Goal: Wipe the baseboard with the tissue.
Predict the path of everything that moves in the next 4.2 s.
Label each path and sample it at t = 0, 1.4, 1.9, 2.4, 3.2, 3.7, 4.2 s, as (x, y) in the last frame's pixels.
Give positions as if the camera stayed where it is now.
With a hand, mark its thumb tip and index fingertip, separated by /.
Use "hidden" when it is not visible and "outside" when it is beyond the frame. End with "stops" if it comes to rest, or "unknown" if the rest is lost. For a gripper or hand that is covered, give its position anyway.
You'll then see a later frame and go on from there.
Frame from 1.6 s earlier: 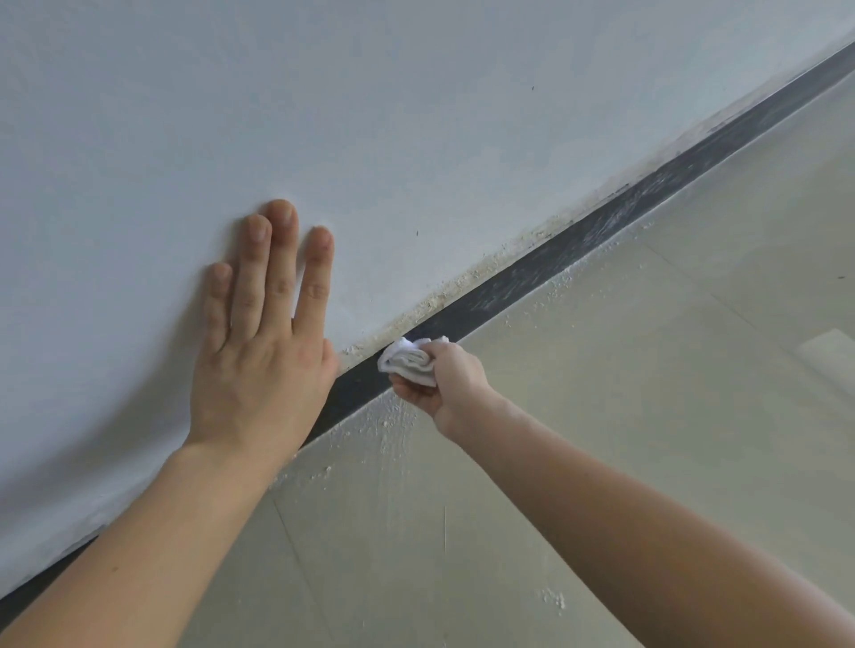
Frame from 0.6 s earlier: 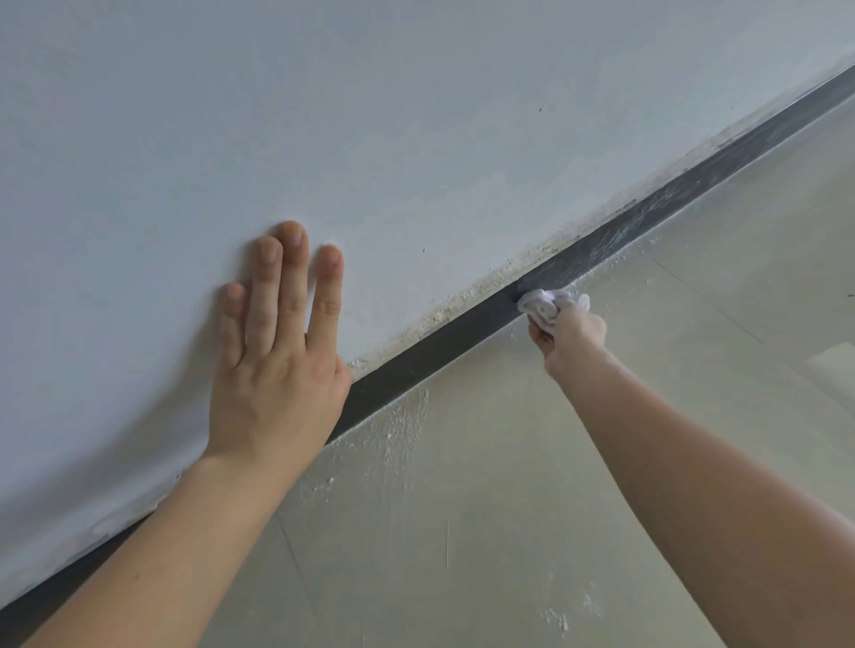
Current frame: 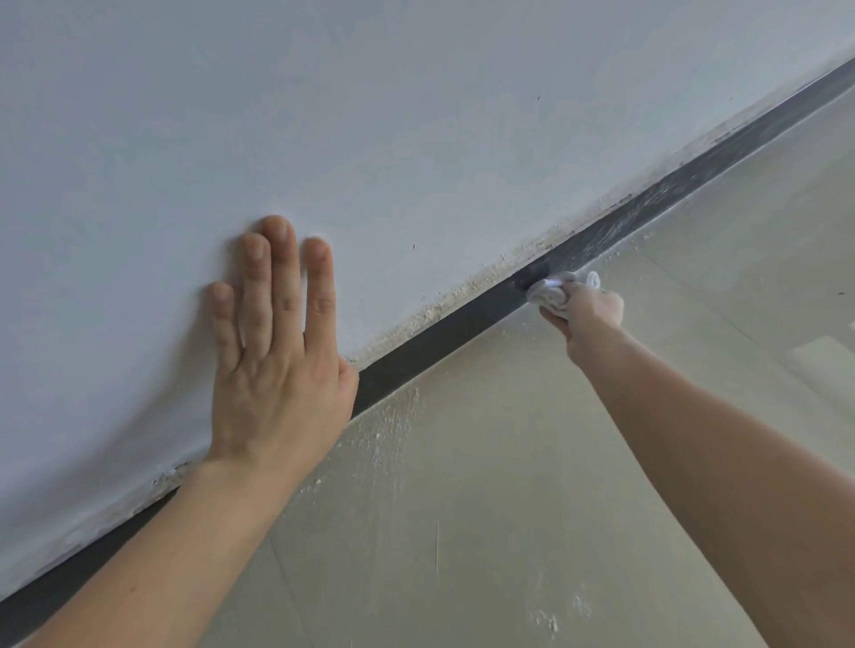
folded white tissue: (554, 294) (596, 262) (512, 331) (559, 268) (594, 254) (525, 308) (657, 237)
left hand: (311, 338)/(304, 227) (546, 116)/outside (583, 140)/outside (553, 156)/(653, 21) (542, 171)/(639, 41) (539, 172)/(636, 42) (537, 171)/(643, 42)
right hand: (557, 291)/(555, 288) (589, 255)/(603, 252) (517, 318)/(512, 324) (572, 262)/(556, 255) (603, 246)/(602, 250) (534, 294)/(527, 303) (660, 238)/(654, 235)

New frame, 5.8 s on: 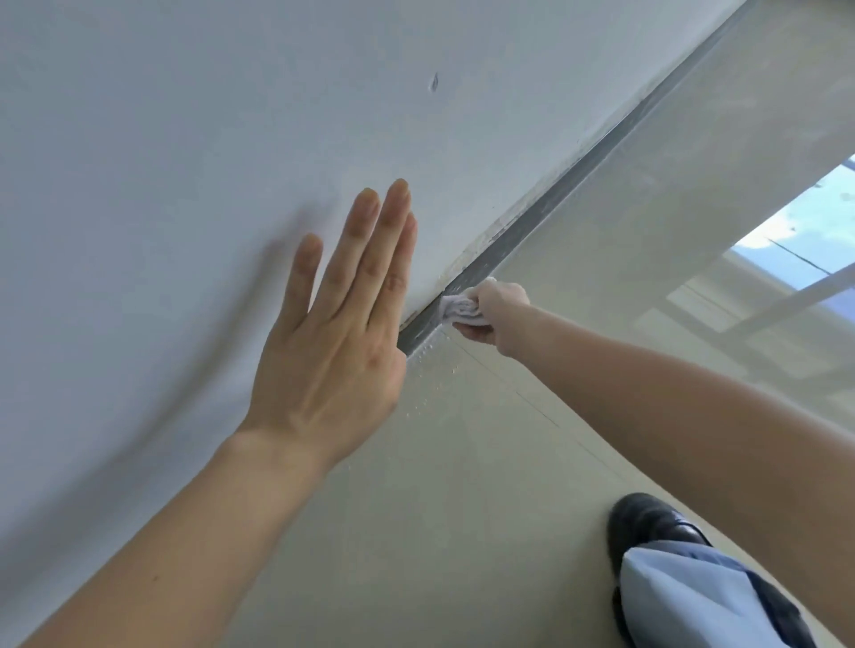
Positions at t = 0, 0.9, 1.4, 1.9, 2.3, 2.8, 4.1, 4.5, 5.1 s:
folded white tissue: (462, 310) (466, 300) (440, 317) (430, 338) (486, 264) (433, 365) (465, 297) (542, 231) (456, 313)
left hand: (365, 320)/(398, 203) (414, 248)/(451, 169) (415, 247)/(450, 172) (416, 247)/(451, 169) (417, 250)/(454, 168) (466, 211)/(521, 137) (510, 220)/(536, 160) (493, 208)/(517, 153) (492, 212)/(519, 153)
right hand: (467, 300)/(465, 294) (472, 295)/(469, 296) (449, 306)/(441, 307) (440, 329)/(424, 333) (495, 264)/(484, 263) (441, 351)/(434, 359) (470, 291)/(473, 286) (546, 229)/(548, 223) (469, 300)/(461, 305)

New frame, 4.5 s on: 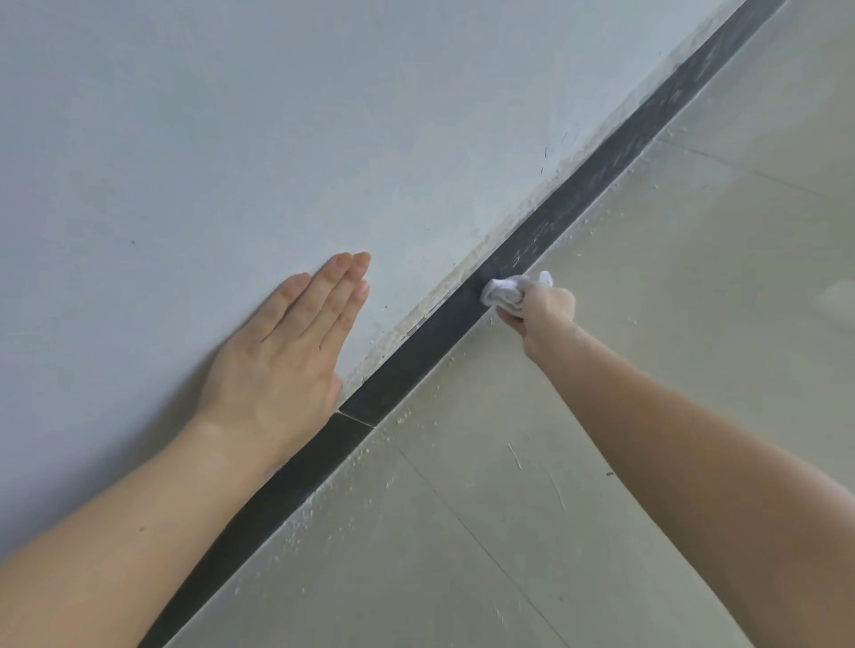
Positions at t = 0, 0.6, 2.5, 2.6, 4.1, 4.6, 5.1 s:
folded white tissue: (509, 293) (398, 409) hidden (575, 229) (501, 293) (601, 196) (750, 46)
left hand: (327, 344)/(357, 263) (328, 347)/(358, 263) (415, 286)/(439, 218) (416, 285)/(440, 216) (485, 193)/(514, 149) (524, 127)/(568, 70) (608, 94)/outside
right hand: (514, 290)/(516, 282) (410, 394)/(411, 393) unknown

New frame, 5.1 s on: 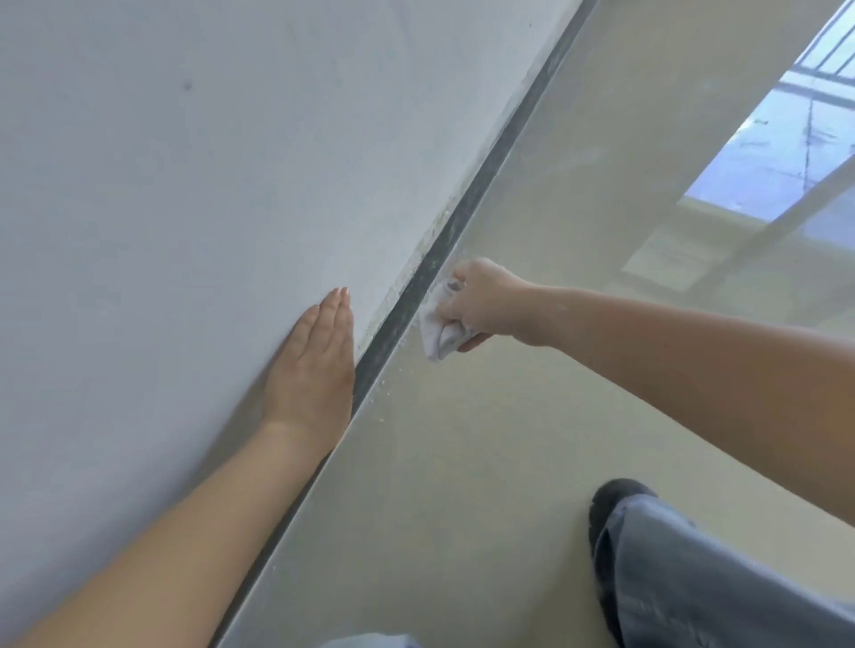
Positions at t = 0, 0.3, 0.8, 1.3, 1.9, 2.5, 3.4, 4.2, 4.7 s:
folded white tissue: (442, 325) (472, 292) (431, 377) (336, 483) (367, 426) (365, 379) (404, 345) (394, 346) (361, 415)
left hand: (349, 357)/(351, 291) (368, 342)/(373, 272) (312, 415)/(318, 347) (295, 423)/(311, 359) (271, 408)/(309, 354) (286, 405)/(315, 352) (294, 410)/(311, 353) (298, 418)/(312, 354) (296, 419)/(314, 350)
right hand: (439, 314)/(441, 304) (477, 276)/(451, 270) (417, 367)/(419, 370) (333, 475)/(339, 474) (372, 421)/(366, 422) (371, 378)/(356, 379) (406, 345)/(403, 339) (400, 338)/(396, 330) (362, 404)/(355, 407)

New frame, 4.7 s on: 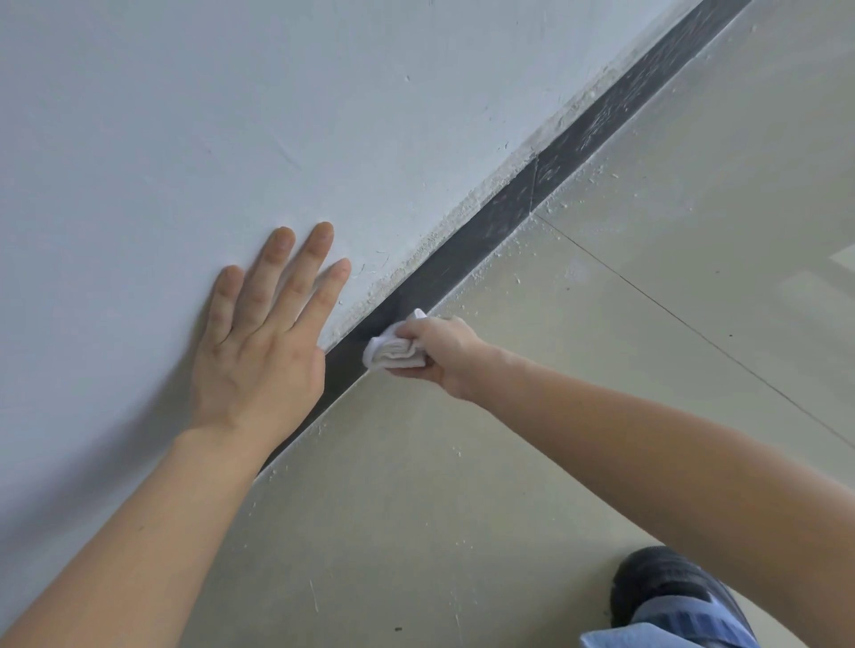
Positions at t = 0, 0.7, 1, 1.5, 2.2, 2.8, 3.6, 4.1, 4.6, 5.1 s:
folded white tissue: (394, 349) (414, 336) (443, 265) (428, 351) (523, 238) (505, 244) (575, 161) (592, 139) (580, 170) (693, 130)
left hand: (290, 332)/(330, 250) (294, 329)/(340, 241) (291, 329)/(339, 244) (294, 331)/(341, 244) (345, 305)/(386, 233) (436, 212)/(459, 128) (430, 205)/(460, 120) (435, 203)/(467, 116) (461, 194)/(494, 95) (599, 8)/outside
right hand: (397, 336)/(391, 337) (415, 323)/(410, 320) (452, 267)/(435, 259) (430, 338)/(428, 333) (528, 226)/(531, 217) (510, 230)/(502, 228) (584, 161)/(567, 165) (595, 144)/(586, 142) (585, 169)/(583, 164) (706, 115)/(685, 125)

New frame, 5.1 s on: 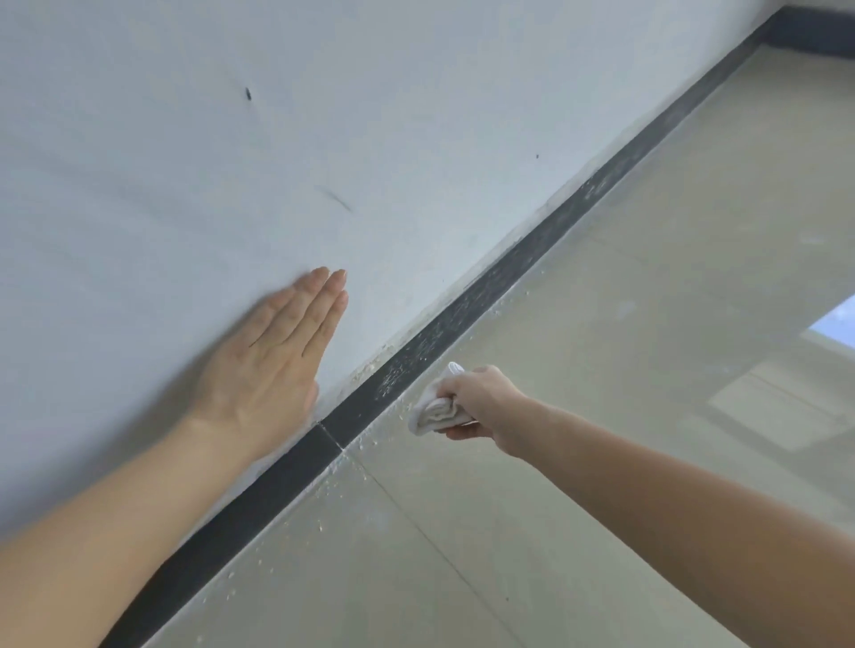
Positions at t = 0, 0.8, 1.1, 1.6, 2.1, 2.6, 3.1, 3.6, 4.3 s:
folded white tissue: (438, 408) (427, 357) (378, 456) (367, 419) (369, 442) (434, 347) (351, 437) (464, 327) (461, 312)
left hand: (306, 356)/(333, 282) (341, 287)/(372, 236) (343, 297)/(373, 240) (343, 306)/(377, 239) (341, 310)/(379, 242) (341, 317)/(378, 244) (338, 325)/(377, 242) (372, 323)/(398, 243) (386, 307)/(412, 226)
right hand: (444, 399)/(435, 401) (420, 340)/(414, 350) (385, 442)/(377, 453) (372, 414)/(374, 408) (379, 433)/(371, 432) (438, 348)/(426, 344) (357, 436)/(351, 431) (469, 324)/(464, 317) (462, 316)/(454, 312)

